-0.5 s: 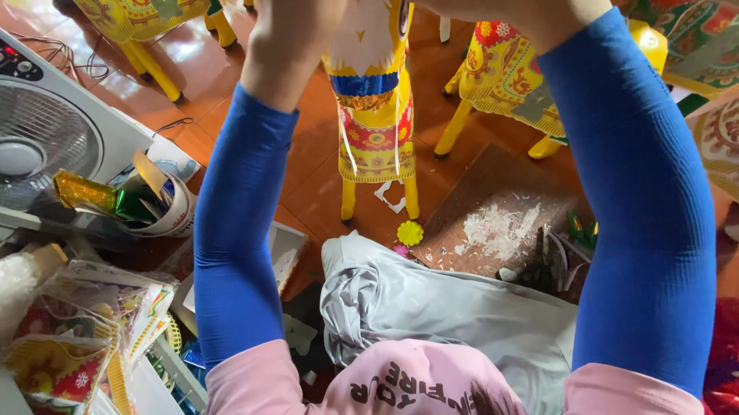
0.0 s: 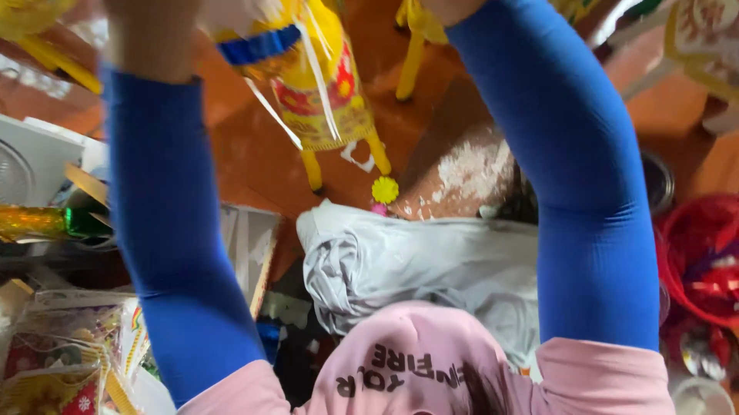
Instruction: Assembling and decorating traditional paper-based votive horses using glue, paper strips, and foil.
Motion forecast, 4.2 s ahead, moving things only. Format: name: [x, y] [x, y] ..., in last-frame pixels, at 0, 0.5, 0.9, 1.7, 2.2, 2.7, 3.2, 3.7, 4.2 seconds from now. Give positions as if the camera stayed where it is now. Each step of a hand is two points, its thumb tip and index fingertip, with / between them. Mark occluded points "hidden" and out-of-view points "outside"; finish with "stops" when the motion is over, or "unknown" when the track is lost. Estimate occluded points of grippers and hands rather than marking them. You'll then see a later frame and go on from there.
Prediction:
yellow paper flower: hidden hidden hidden [420, 196] [354, 167] [420, 188] [434, 198] [413, 195] [403, 203]
stack of yellow paper flowers: [385, 189] [385, 189] [380, 167] [426, 199] [477, 180] [481, 149] stops

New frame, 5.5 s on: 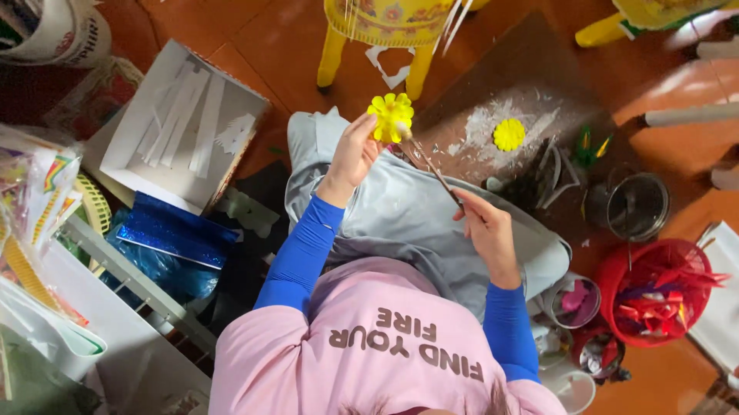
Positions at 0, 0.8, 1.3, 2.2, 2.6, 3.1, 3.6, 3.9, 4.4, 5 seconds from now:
yellow paper flower: [390, 116] [404, 126] [399, 127] [345, 138] [350, 137] [360, 144] [412, 171] [408, 171] [407, 173] [411, 177]
pink paper flower: hidden hidden hidden hidden [386, 141] [449, 167] [449, 178] [450, 173] [440, 173] [445, 164]
stack of pink paper flowers: hidden hidden hidden hidden [386, 141] [449, 167] [450, 178] [450, 173] [440, 173] [444, 164]
left hand: [373, 117]/[388, 109] [388, 126]/[402, 120] [384, 128]/[398, 120] [325, 134]/[342, 128] [330, 134]/[347, 128] [343, 139]/[358, 135] [396, 165]/[411, 164] [394, 166]/[408, 166] [393, 168]/[409, 167] [400, 173]/[418, 169]
right hand: [466, 206]/[456, 192] [456, 217]/[449, 202] [516, 226]/[518, 212] [381, 140]/[379, 137] [384, 146]/[385, 144] [441, 166]/[447, 166] [452, 168]/[451, 161] [448, 173]/[451, 160] [440, 169]/[439, 169] [446, 161]/[451, 167]

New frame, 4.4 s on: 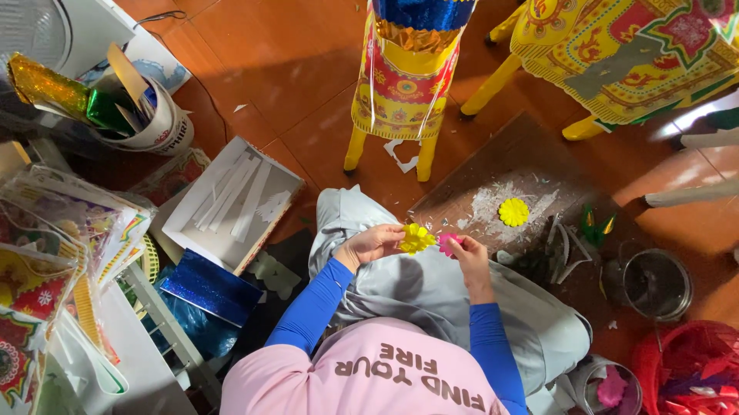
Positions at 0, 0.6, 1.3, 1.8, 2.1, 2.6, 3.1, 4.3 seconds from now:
yellow paper flower: [417, 239] [419, 241] [434, 257] [427, 260] [432, 262] [447, 250] [439, 245] [426, 243]
pink paper flower: [449, 243] [451, 233] [438, 244] [442, 245] [448, 246] [458, 236] [451, 237] [503, 215]
stack of pink paper flowers: [449, 243] [450, 234] [432, 247] [432, 249] [439, 250] [452, 239] [450, 238] [475, 240]
left hand: [404, 233]/[418, 234] [409, 237]/[426, 235] [414, 257]/[429, 256] [412, 260]/[425, 260] [416, 260]/[429, 263] [430, 253]/[447, 251] [429, 244]/[443, 241] [416, 243]/[431, 241]
right hand: [449, 239]/[448, 239] [452, 230]/[457, 236] [521, 371]/[478, 343] [458, 264]/[465, 255] [453, 254]/[460, 247] [451, 245]/[462, 244] [449, 244]/[451, 242] [505, 221]/[506, 221]

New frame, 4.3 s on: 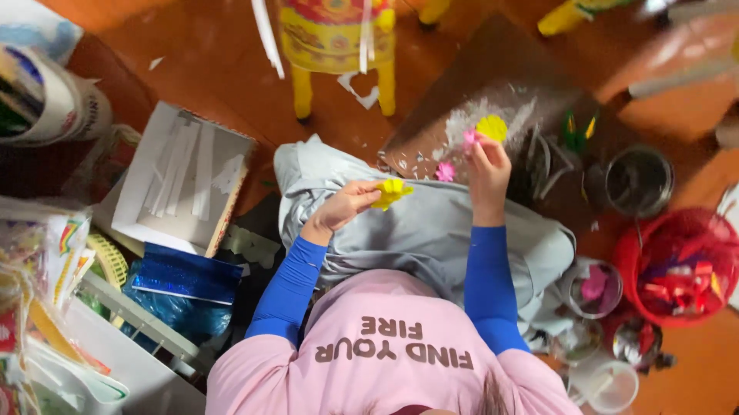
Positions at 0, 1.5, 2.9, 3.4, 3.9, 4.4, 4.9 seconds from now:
wooden glue brush: hidden hidden hidden hidden hidden [621, 171] [450, 161]
yellow paper flower: [391, 191] [405, 162] [412, 170] [398, 180] [411, 181] [397, 172] [377, 141]
pink paper flower: [470, 139] [404, 171] hidden hidden hidden hidden hidden
left hand: [380, 194]/[397, 188] [392, 168]/[406, 162] [393, 164]/[400, 161] [384, 166]/[396, 163] [401, 176]/[410, 170] [385, 165]/[399, 160] [359, 147]/[368, 134]
right hand: [473, 146]/[475, 145] [407, 172]/[412, 163] [413, 180]/[419, 172] [592, 160]/[600, 163] [605, 221]/[613, 212] [609, 199]/[599, 196] [479, 196]/[475, 189]

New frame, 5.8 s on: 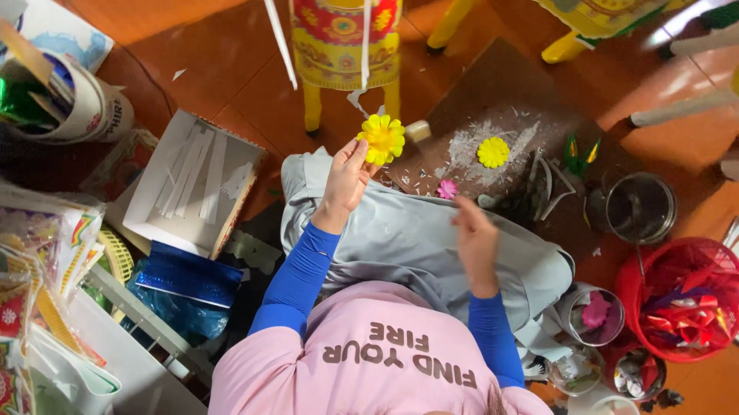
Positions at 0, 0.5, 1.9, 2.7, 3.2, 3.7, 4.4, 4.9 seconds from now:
yellow paper flower: [381, 138] [403, 150] hidden hidden outside outside hidden hidden
left hand: [363, 141]/[379, 133] [385, 147]/[401, 143] unknown
right hand: [465, 214]/[463, 199] [608, 227]/[628, 214] unknown

